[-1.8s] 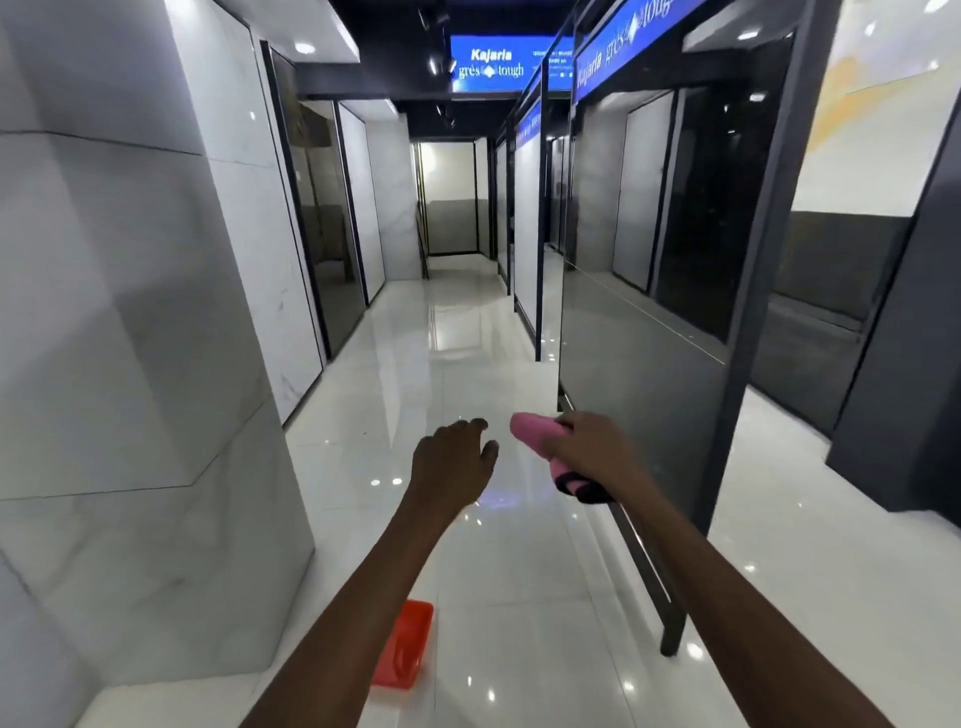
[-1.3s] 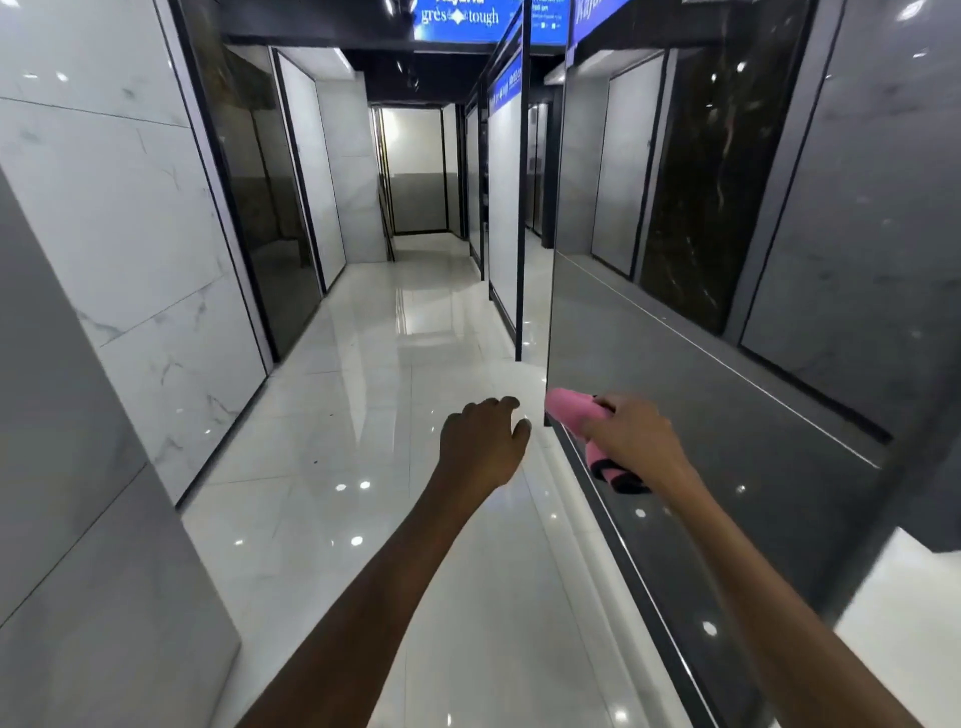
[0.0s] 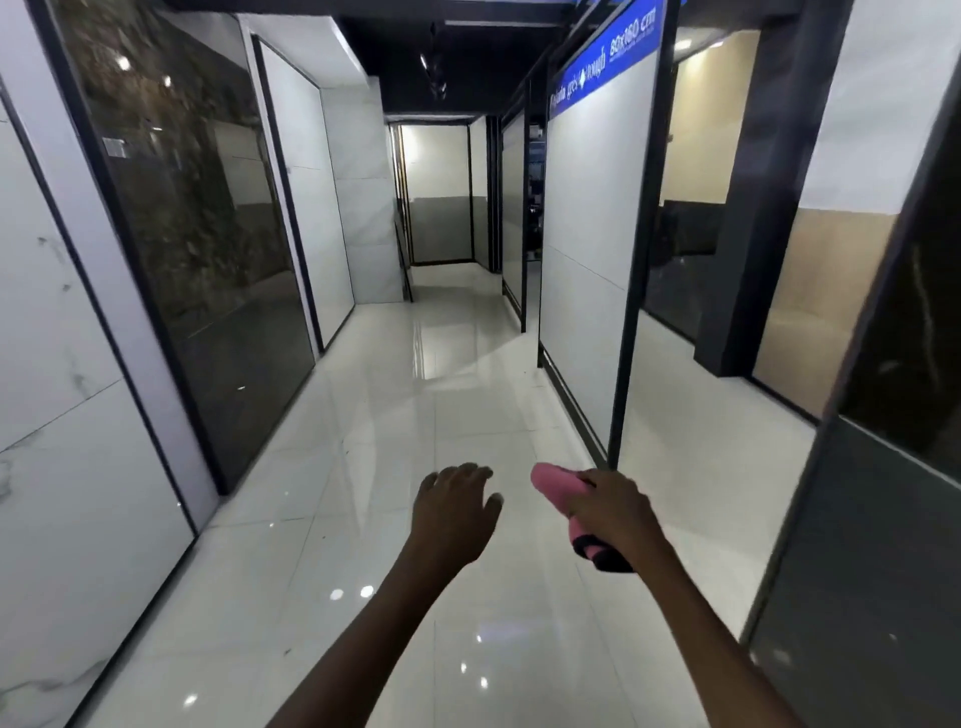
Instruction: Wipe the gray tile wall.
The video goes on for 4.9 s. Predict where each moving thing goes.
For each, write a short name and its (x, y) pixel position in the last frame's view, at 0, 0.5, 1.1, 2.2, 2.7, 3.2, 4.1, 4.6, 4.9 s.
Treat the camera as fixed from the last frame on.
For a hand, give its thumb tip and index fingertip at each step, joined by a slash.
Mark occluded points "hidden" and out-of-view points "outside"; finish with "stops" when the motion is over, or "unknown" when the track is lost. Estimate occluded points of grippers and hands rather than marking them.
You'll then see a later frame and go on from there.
pink cleaning cloth with black trim: (577, 510) (485, 321) (492, 279) (503, 254) (507, 245) (520, 246) (508, 245) (511, 257) (512, 254)
left hand: (499, 490)/(492, 465) (450, 329)/(448, 322) (471, 279)/(471, 277) (492, 251)/(494, 252) (506, 241)/(505, 243) (524, 241)/(526, 241) (513, 244)/(518, 244) (521, 246)/(522, 255) (515, 252)/(522, 250)
right hand: (558, 483)/(561, 493) (474, 306)/(481, 318) (484, 268)/(489, 276) (501, 251)/(503, 251) (506, 240)/(507, 243) (523, 247)/(527, 238) (519, 233)/(519, 234) (516, 251)/(516, 256) (517, 249)/(522, 248)

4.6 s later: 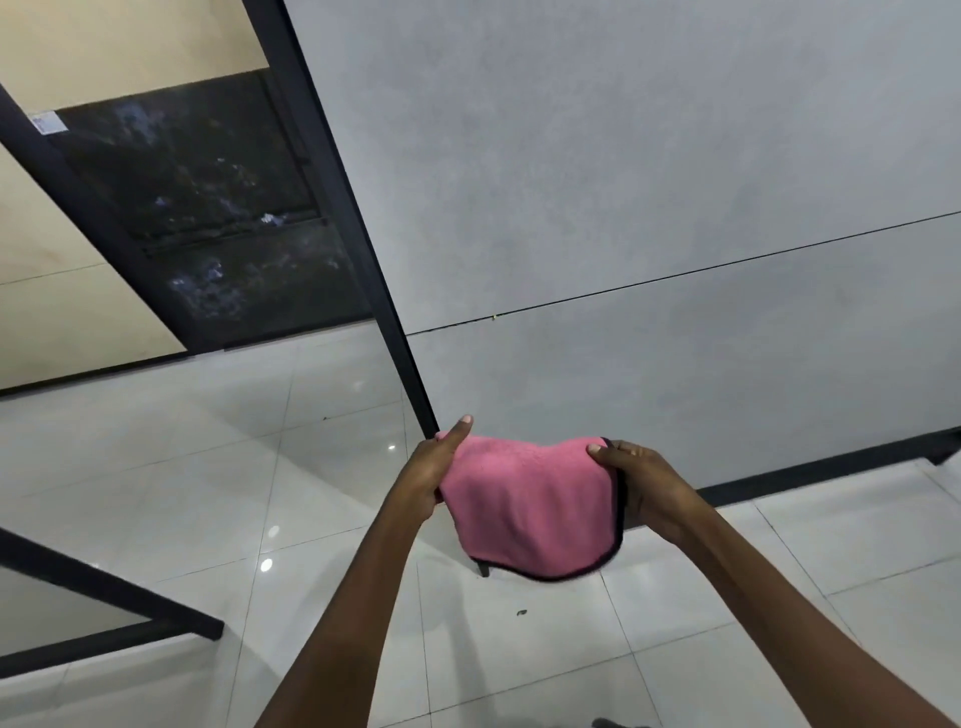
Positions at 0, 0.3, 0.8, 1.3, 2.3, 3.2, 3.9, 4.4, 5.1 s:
pink cleaning cloth with black trim: (533, 504) (553, 487) (576, 420) (563, 431) (568, 367) outside outside outside outside
left hand: (481, 415)/(475, 441) (491, 470)/(485, 425) (564, 400)/(568, 389) (541, 406)/(497, 356) (521, 289)/(511, 283) outside outside outside outside
right hand: (583, 443)/(578, 459) (597, 427)/(600, 396) (553, 327)/(552, 298) (593, 408)/(603, 362) (556, 356)/(542, 331) outside outside outside (338, 29)/outside

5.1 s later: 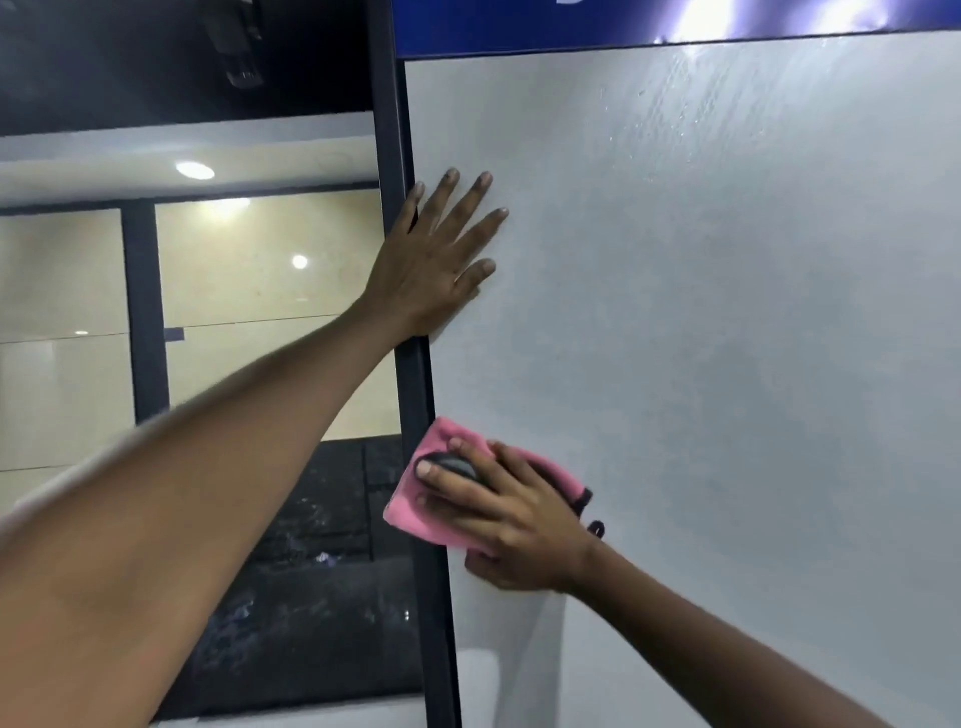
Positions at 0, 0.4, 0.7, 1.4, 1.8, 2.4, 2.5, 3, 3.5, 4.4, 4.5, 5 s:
pink cleaning cloth with black trim: (480, 492) (745, 336) (500, 622) outside (777, 554) (821, 536) (847, 552) (780, 573) (649, 625) (721, 244) (876, 138) (724, 96)
left hand: (490, 261)/(494, 205) (501, 349)/(501, 288) (507, 364)/(505, 302) (514, 486)/(511, 421) (523, 564)/(521, 503) (550, 603)/(532, 540) (550, 601)/(532, 544) (568, 583)/(545, 516) (540, 487)/(518, 434) (579, 225)/(556, 173) (593, 187)/(564, 135) (595, 204)/(557, 157)
right hand: (483, 519)/(439, 473) (687, 354)/(715, 296) (501, 664)/(449, 628) outside (711, 582)/(727, 523) (793, 549)/(798, 494) (804, 560)/(821, 502) (768, 580)/(761, 526) (652, 669)/(598, 640) (722, 244)/(711, 183) (837, 122)/(869, 64) (721, 90)/(734, 20)

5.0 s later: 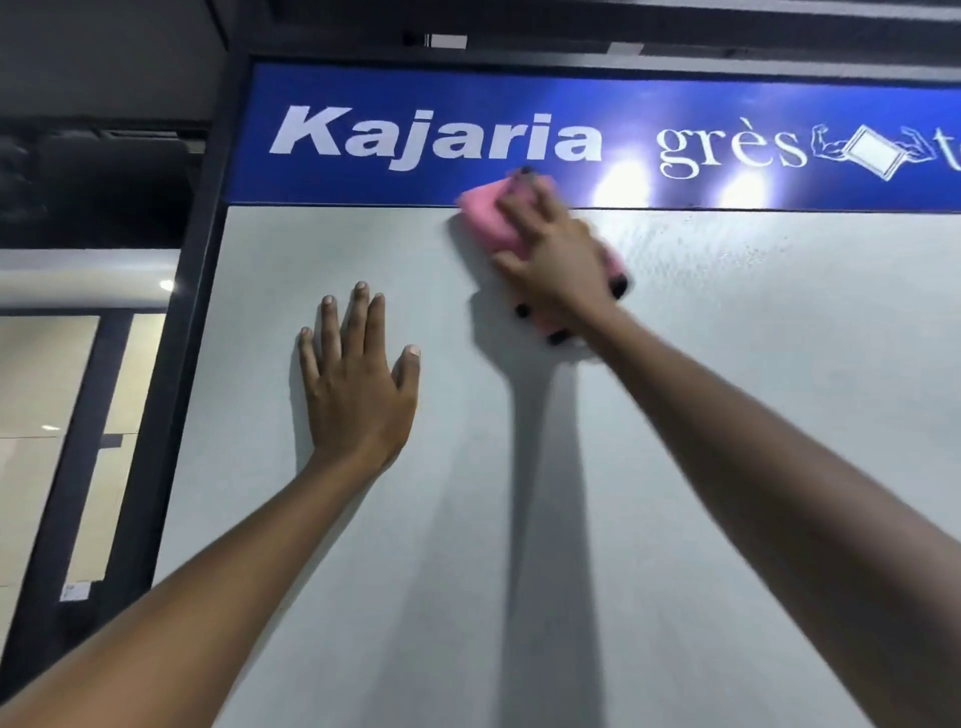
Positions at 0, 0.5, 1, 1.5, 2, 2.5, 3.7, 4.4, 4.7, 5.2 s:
pink cleaning cloth with black trim: (541, 252) (644, 528) (850, 398) (866, 525) outside outside outside outside (846, 558) outside
left hand: (401, 345)/(367, 297) (522, 385)/(497, 331) (568, 537)/(562, 471) (616, 705)/(597, 614) outside/(597, 685) outside (763, 713)/(729, 623) (709, 491)/(685, 427) (695, 473)/(674, 410) (722, 342)/(682, 292)
right hand: (532, 247)/(540, 190) (628, 585)/(587, 512) (773, 434)/(774, 366) (824, 548)/(809, 472) outside outside outside outside (834, 607)/(784, 540) (956, 252)/outside

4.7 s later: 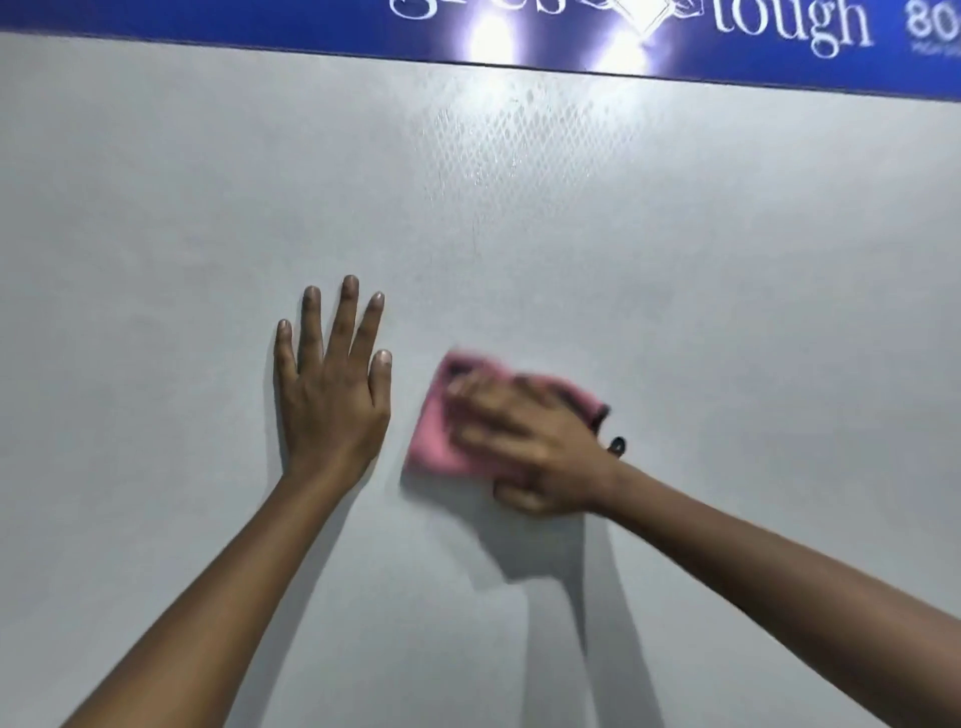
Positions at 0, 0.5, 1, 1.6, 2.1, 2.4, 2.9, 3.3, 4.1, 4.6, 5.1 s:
pink cleaning cloth with black trim: (502, 420) (703, 176) (708, 127) (846, 146) (757, 259) (808, 262) (870, 338) (721, 662) outside outside outside
left hand: (378, 353)/(368, 293) (425, 223)/(393, 166) (423, 222)/(370, 162) (587, 261)/(556, 203) (618, 340)/(595, 283) (611, 384)/(606, 332) (638, 509)/(625, 452) (645, 528)/(626, 473) (725, 661)/(725, 597) (722, 637)/(724, 584) (729, 521)/(711, 470)
right hand: (486, 460)/(452, 408) (661, 129)/(692, 103) (671, 102)/(701, 58) (830, 115)/(857, 94) (748, 269)/(739, 212) (776, 273)/(782, 216) (837, 346)/(847, 291) (726, 687)/(684, 647) outside/(740, 724) outside (943, 387)/(955, 343)

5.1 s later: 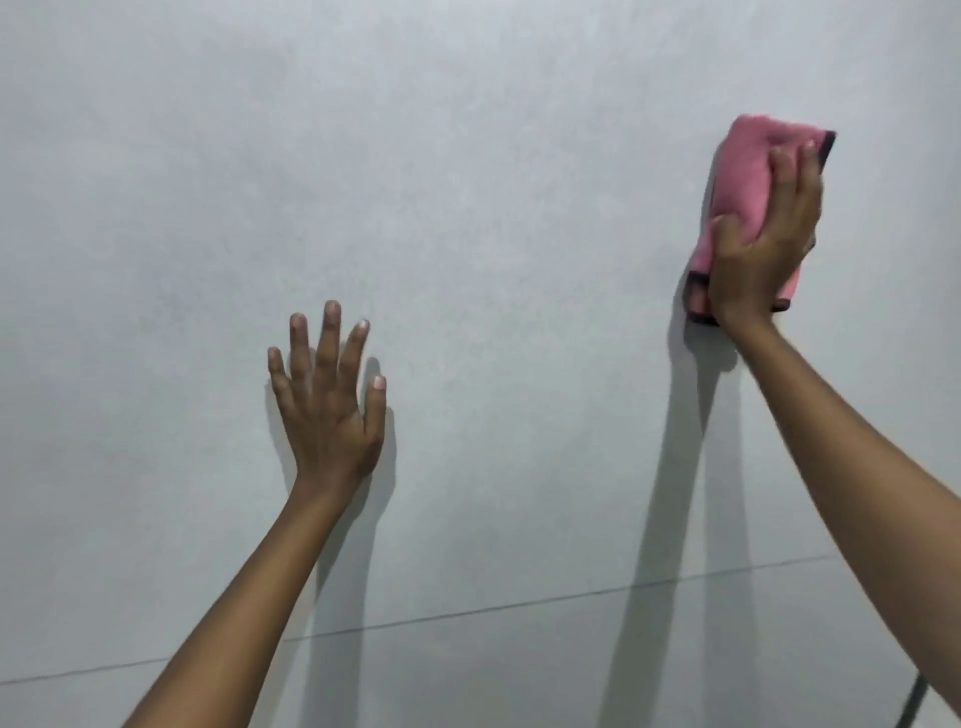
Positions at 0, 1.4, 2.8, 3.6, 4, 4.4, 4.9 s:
pink cleaning cloth with black trim: (757, 218) outside (920, 83) (704, 307) (764, 308) (619, 532) (881, 366)
left hand: (370, 363)/(354, 307) outside (610, 216)/(623, 153) (554, 310)/(550, 254) (550, 390)/(542, 337) (551, 398)/(545, 350) (609, 453)/(612, 409)
right hand: (700, 229)/(740, 169) outside (842, 108)/(892, 32) (654, 373)/(659, 318) (751, 331)/(768, 267) (619, 557)/(583, 536) (844, 381)/(895, 322)

